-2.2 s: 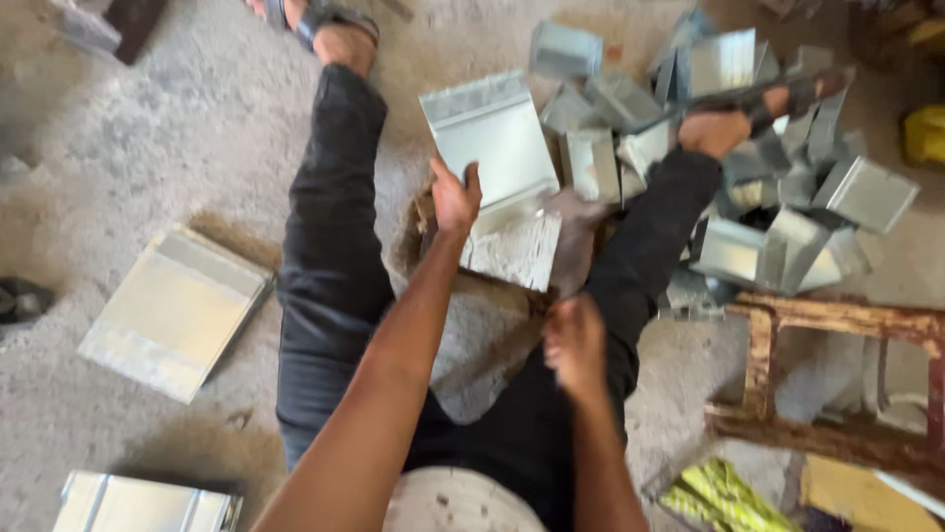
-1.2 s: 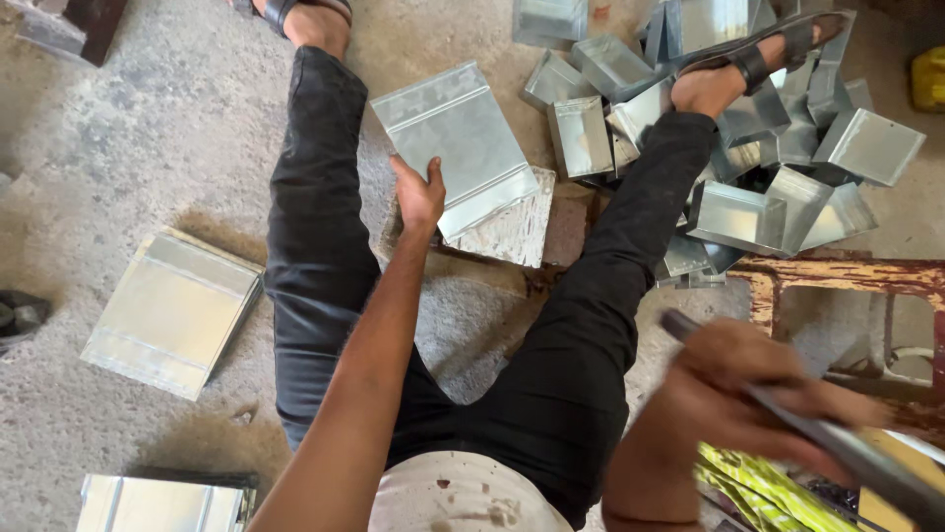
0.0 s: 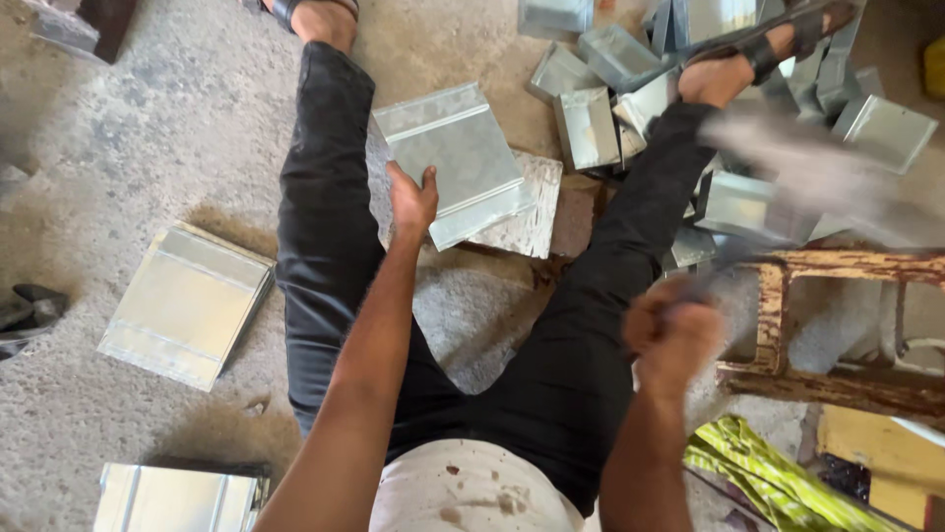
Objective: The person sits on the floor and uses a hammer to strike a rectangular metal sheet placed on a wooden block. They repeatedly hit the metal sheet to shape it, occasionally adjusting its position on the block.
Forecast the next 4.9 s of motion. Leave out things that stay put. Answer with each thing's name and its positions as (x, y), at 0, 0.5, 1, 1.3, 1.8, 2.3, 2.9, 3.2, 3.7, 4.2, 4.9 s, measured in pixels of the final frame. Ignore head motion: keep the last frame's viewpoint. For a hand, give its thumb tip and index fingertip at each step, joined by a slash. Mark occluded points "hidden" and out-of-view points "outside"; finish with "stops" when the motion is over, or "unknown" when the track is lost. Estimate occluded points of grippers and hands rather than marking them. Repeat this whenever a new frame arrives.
rectangular grooved metal sheet: (453, 164) (448, 171) (453, 159) (457, 166) (458, 159) (464, 159) (464, 165) (470, 160) (495, 157) (502, 159) (507, 154)
ball-peen hammer: (750, 244) (551, 252) (547, 252) (610, 237) (828, 355) (589, 237) (578, 245) (842, 358) (756, 248) (619, 242) (737, 249)
left hand: (432, 169)/(405, 162) (431, 166)/(396, 157) (425, 165)/(393, 148) (434, 170)/(400, 153) (441, 168)/(404, 145) (443, 165)/(409, 143) (445, 163)/(410, 143) (449, 166)/(417, 143) (473, 164)/(435, 144) (480, 165)/(442, 144) (484, 161)/(448, 144)
right hand: (692, 310)/(663, 293) (553, 278)/(548, 291) (564, 280)/(561, 284) (593, 275)/(582, 287) (759, 356)/(715, 331) (589, 294)/(578, 304) (575, 287)/(562, 300) (691, 337)/(671, 309) (665, 320)/(645, 303) (616, 301)/(598, 308) (691, 326)/(655, 310)

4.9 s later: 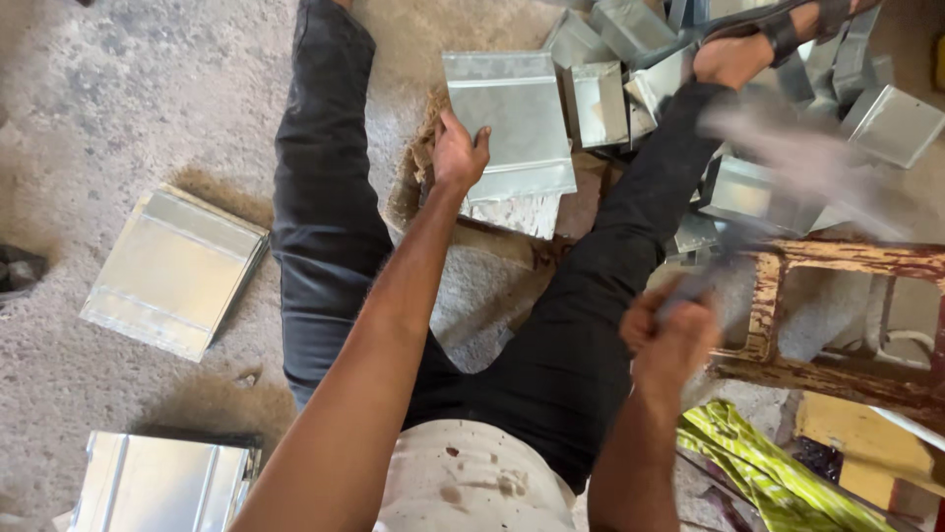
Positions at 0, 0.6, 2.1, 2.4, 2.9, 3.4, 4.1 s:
rectangular grooved metal sheet: (509, 126) (509, 125) (511, 125) (510, 122) (504, 123) (498, 127) (492, 76)
ball-peen hammer: (743, 236) (673, 215) (663, 290) (556, 224) (554, 222) (539, 241) (585, 254)
left hand: (486, 132)/(449, 112) (485, 129)/(447, 109) (486, 130)/(450, 110) (485, 125)/(450, 108) (477, 128)/(450, 118) (469, 128)/(442, 121) (466, 139)/(482, 97)
right hand: (691, 310)/(654, 293) (645, 297)/(620, 286) (593, 312)/(582, 294) (561, 286)/(547, 292) (550, 284)/(543, 290) (541, 283)/(538, 287) (584, 267)/(566, 271)

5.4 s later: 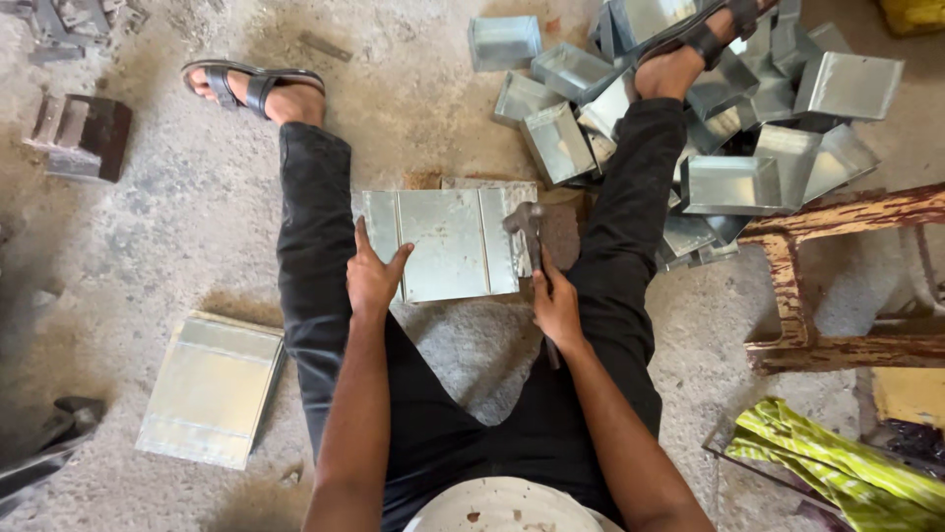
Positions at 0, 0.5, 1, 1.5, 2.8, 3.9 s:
rectangular grooved metal sheet: (440, 244) (438, 241) (437, 242) (436, 237) (423, 220) (417, 207)
ball-peen hammer: (534, 262) (540, 217) (535, 212) (550, 210) (535, 225) (540, 245)
left hand: (412, 247)/(356, 217) (412, 245)/(356, 215) (409, 243)/(353, 215) (408, 241)/(354, 216) (392, 224)/(335, 209) (388, 217)/(330, 206)
right hand: (536, 267)/(544, 242) (537, 232)/(550, 204) (537, 227)/(543, 199) (545, 243)/(555, 214) (540, 257)/(545, 227) (540, 281)/(550, 252)

